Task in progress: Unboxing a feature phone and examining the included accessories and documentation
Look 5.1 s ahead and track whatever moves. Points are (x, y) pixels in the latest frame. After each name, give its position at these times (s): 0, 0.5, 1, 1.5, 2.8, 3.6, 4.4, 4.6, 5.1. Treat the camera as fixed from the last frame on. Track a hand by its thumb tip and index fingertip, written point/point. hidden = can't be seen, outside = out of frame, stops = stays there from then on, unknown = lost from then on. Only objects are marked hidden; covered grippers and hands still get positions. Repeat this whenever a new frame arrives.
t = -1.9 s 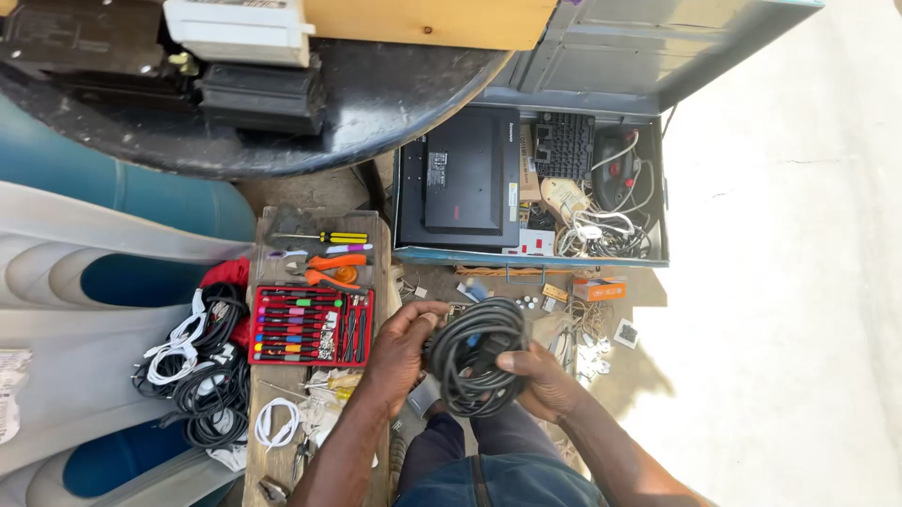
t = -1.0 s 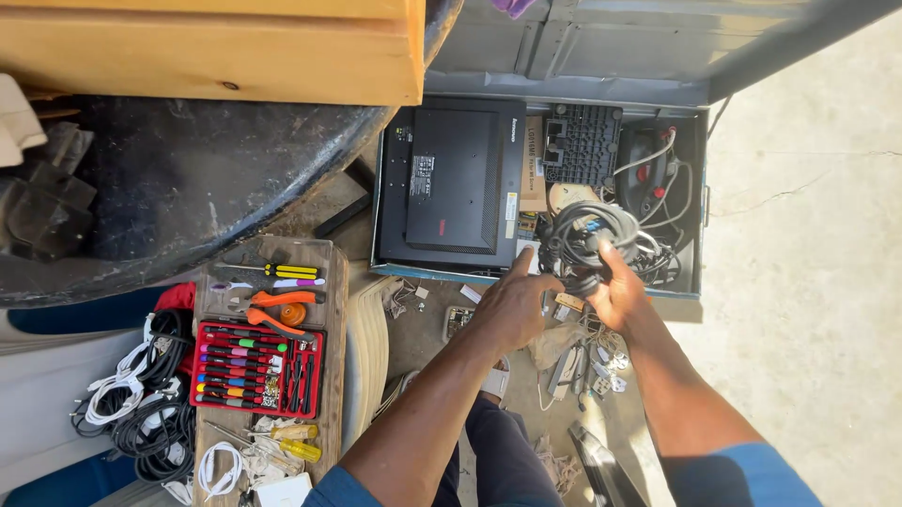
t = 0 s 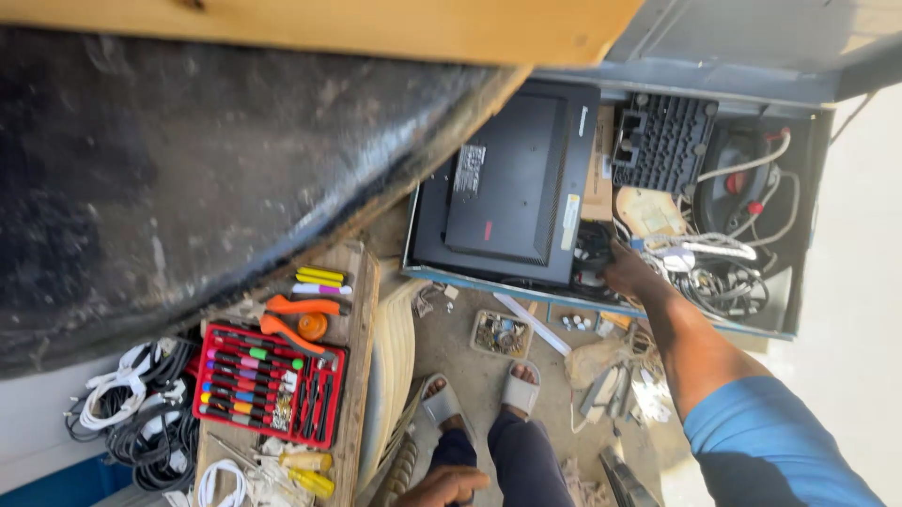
bundle of black and white coiled cables: (130, 387) (130, 387) (130, 387) (163, 356) (185, 503) (770, 332) (711, 296) stops
left hand: (465, 501)/(488, 484) outside/(397, 493) (142, 452)/(114, 423) (184, 379)/(161, 356) outside/(171, 504) outside/(586, 416) outside/(345, 473) (245, 500)/(264, 467) (141, 445)/(81, 431)
right hand: (595, 273)/(602, 246) (569, 293)/(571, 274) (373, 496)/(369, 475) outside/(419, 506) outside (768, 349)/(758, 328) (499, 351)/(503, 324) (416, 398)/(408, 366) (377, 498)/(379, 469)

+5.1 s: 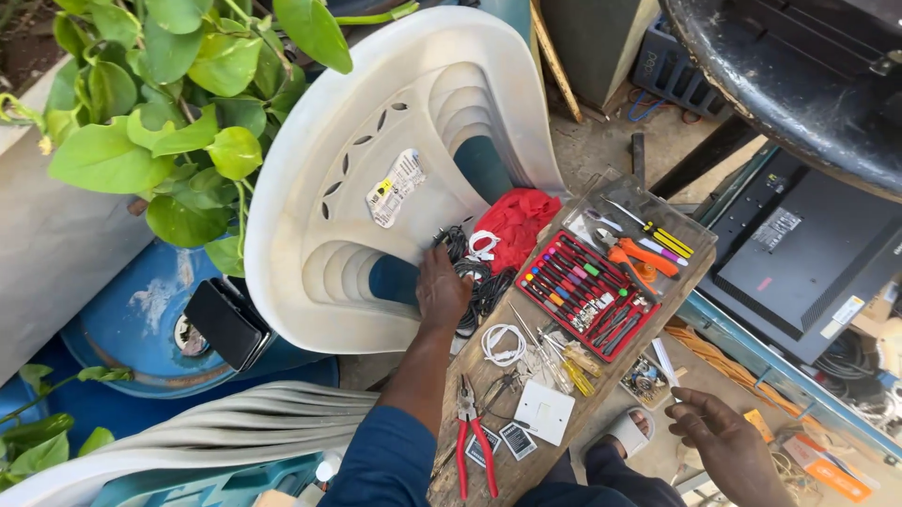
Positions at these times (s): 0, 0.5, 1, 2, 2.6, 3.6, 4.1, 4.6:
coil of thin black cable: (475, 282) (458, 264) (521, 329) (658, 422) (661, 425) (765, 442) outside outside
black power cord with white plug: (460, 309) (460, 309) (460, 309) (462, 302) (452, 277) (772, 435) outside outside
left hand: (470, 280)/(446, 247) (457, 265)/(450, 251) (517, 322)/(507, 313) (449, 305)/(436, 289) (449, 289)/(429, 261) (851, 450)/(816, 388) outside/(895, 408) (795, 454)/(759, 409)
right hand: (683, 411)/(673, 396) (683, 422)/(675, 411) (617, 399)/(628, 346) (675, 410)/(661, 385) (677, 413)/(667, 387) (862, 482)/(825, 436) outside outside

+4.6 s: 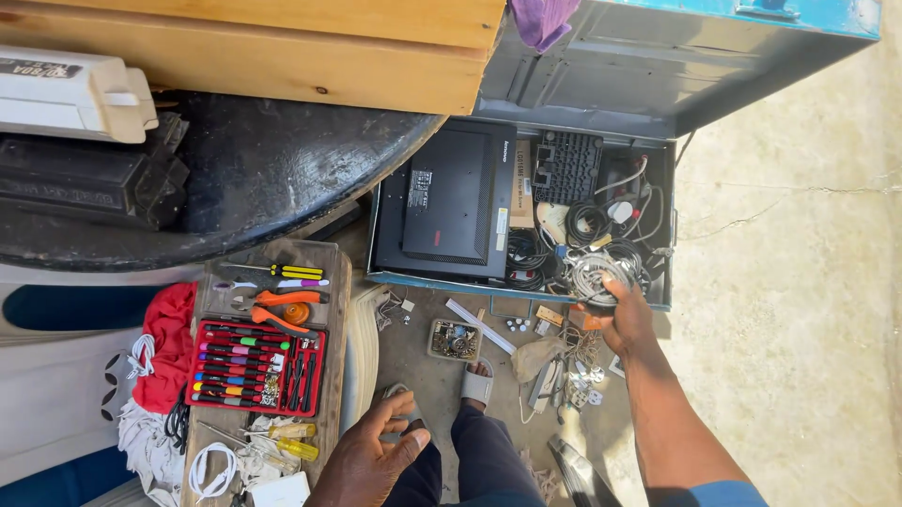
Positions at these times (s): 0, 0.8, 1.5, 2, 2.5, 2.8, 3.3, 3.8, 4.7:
coil of thin black cable: (598, 277) (568, 276) stops
small black cable bundle: (178, 422) (178, 422) (125, 404) (173, 343) (183, 344) (149, 376) (318, 413) (480, 368) (567, 271)
left hand: (422, 431)/(411, 393) (176, 463)/(175, 446) (88, 422)/(100, 423) (161, 353)/(145, 357) (162, 356)/(146, 361) (114, 405)/(98, 392) (253, 441)/(254, 417) (390, 449)/(394, 389) (402, 437)/(412, 405)
right hand: (605, 282)/(602, 269) (487, 376)/(507, 355) (463, 447)/(474, 429) unknown

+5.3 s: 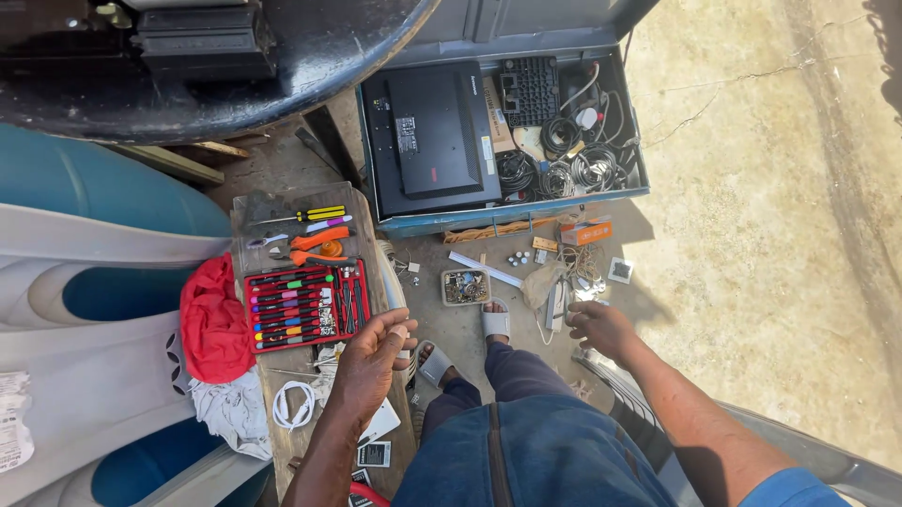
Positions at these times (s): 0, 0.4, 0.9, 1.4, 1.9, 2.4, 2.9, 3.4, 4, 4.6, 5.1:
small coiled white cable: (293, 404) (293, 404) (293, 404) (293, 404) (293, 404) (292, 408) (363, 372) (542, 239) (510, 188) stops
grey plastic chair: (733, 451) (733, 451) (733, 451) (733, 451) (733, 451) (733, 451) (733, 451) (733, 451) (733, 451) (785, 494) (798, 506)
left hand: (398, 329)/(409, 312) (393, 354)/(403, 334) (273, 377)/(287, 350) (196, 478)/(206, 449) (219, 438)/(223, 417) (285, 407)/(268, 405) (358, 367)/(349, 359) (486, 290)/(480, 283) (462, 325)/(462, 319) (503, 299)/(500, 291) (501, 324)/(503, 317)
right hand: (574, 317)/(567, 311) (556, 316)/(554, 311) (559, 324)/(555, 317) (526, 304)/(525, 295) (540, 313)/(537, 304) (559, 329)/(557, 322) (478, 325)/(472, 303) (555, 224)/(546, 227) (583, 308)/(576, 309) (626, 365)/(622, 356) (629, 362)/(630, 352)

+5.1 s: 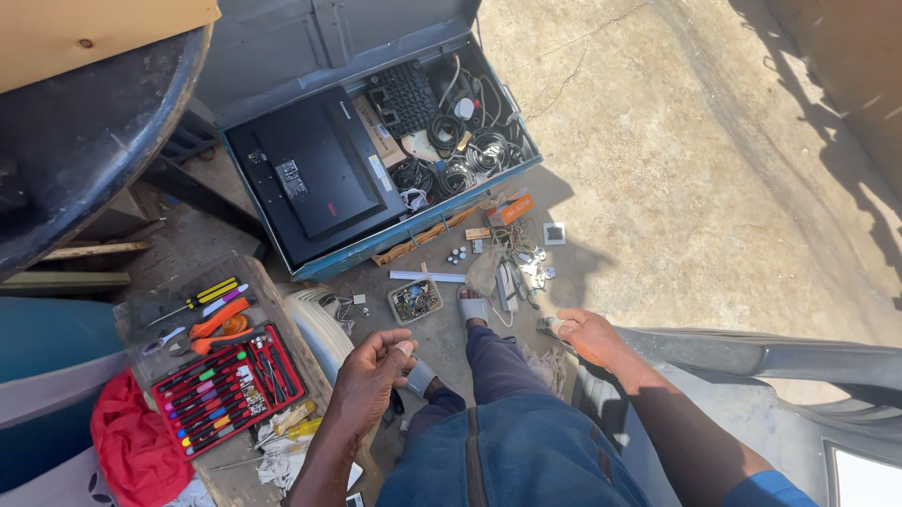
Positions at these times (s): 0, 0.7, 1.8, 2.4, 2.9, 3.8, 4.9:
small black cable bundle: (454, 172) (454, 172) (454, 172) (454, 172) (454, 172) (427, 151) (366, 112)
grey plastic chair: (733, 415) (790, 435) (634, 358) (536, 287) hidden hidden hidden
left hand: (407, 349)/(413, 339) (491, 314)/(491, 306) (389, 329)/(392, 315) (389, 234)/(392, 226) (360, 218)/(356, 214) (341, 217)/(324, 214) (339, 215)/(321, 213)
right hand: (559, 334)/(561, 322) (720, 372)/(713, 356) (631, 339)/(632, 327) (464, 216)/(465, 193) (454, 185)/(452, 173) (425, 145)/(432, 141) (391, 98)/(382, 94)

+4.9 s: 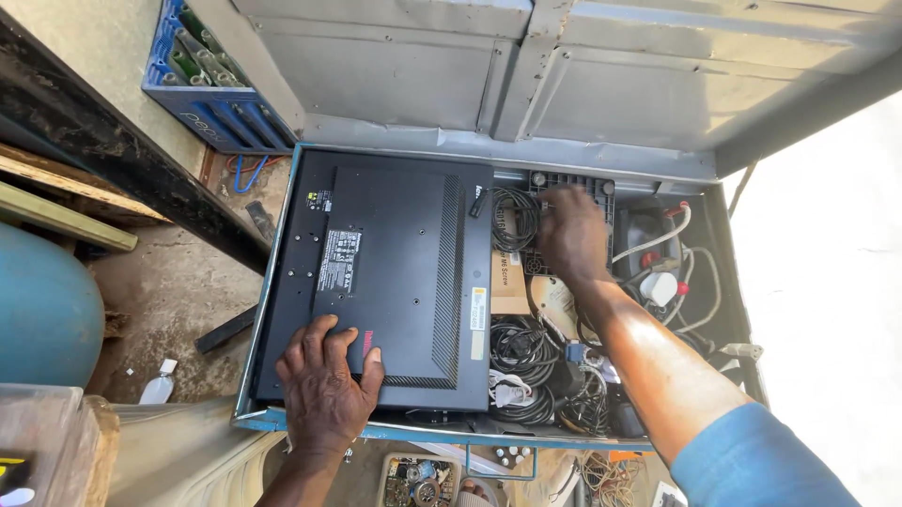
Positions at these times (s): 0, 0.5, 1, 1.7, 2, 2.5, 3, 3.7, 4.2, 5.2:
black ribbed monitor base: (575, 204) (568, 222) (576, 230) stops
left hand: (376, 353)/(351, 335) (377, 353)/(352, 336) (378, 352)/(353, 335) (376, 347)/(356, 333) (376, 347)/(354, 331) (380, 350)/(355, 335) (377, 345)/(358, 332) outside outside outside
right hand: (560, 213)/(549, 201) (593, 205)/(616, 209) (601, 214)/(621, 221) (495, 255)/(510, 203) (499, 275)/(511, 229) (497, 333)/(524, 278) (552, 373)/(543, 331) outside/(593, 495) outside outside

